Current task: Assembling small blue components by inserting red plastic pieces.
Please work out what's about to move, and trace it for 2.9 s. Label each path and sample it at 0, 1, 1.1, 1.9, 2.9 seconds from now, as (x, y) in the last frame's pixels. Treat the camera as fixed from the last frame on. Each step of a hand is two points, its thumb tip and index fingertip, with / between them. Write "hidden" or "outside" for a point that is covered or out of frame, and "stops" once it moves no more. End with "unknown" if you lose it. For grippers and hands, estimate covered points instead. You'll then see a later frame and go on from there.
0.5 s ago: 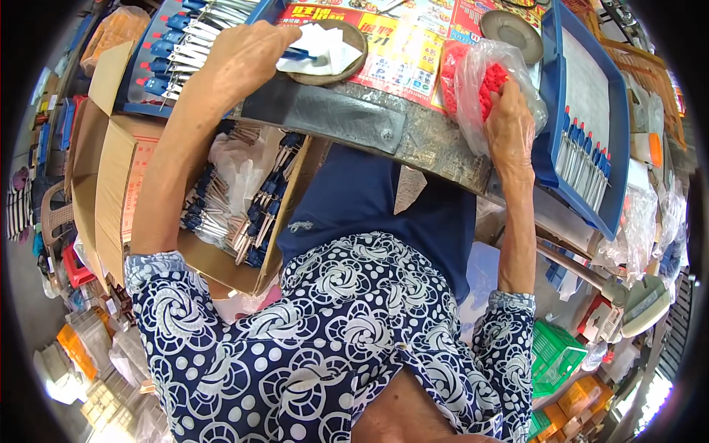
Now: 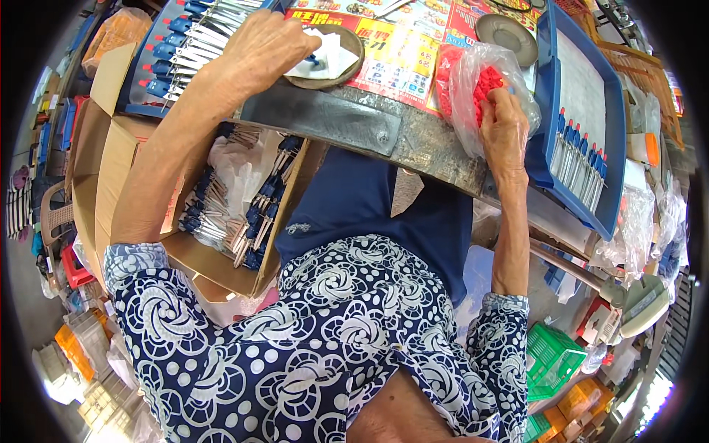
blue plastic component with metal prongs: (308, 55) (311, 57) (313, 57) (316, 38) (457, 118)
left hand: (283, 49)/(301, 42) (300, 49)/(314, 41) (312, 44)/(323, 37) (280, 51)/(295, 36) (440, 133)/(439, 125)
right hand: (489, 102)/(492, 98) (485, 103)/(486, 97) (485, 103)/(486, 97) (491, 98)/(493, 93) (490, 117)/(492, 104)

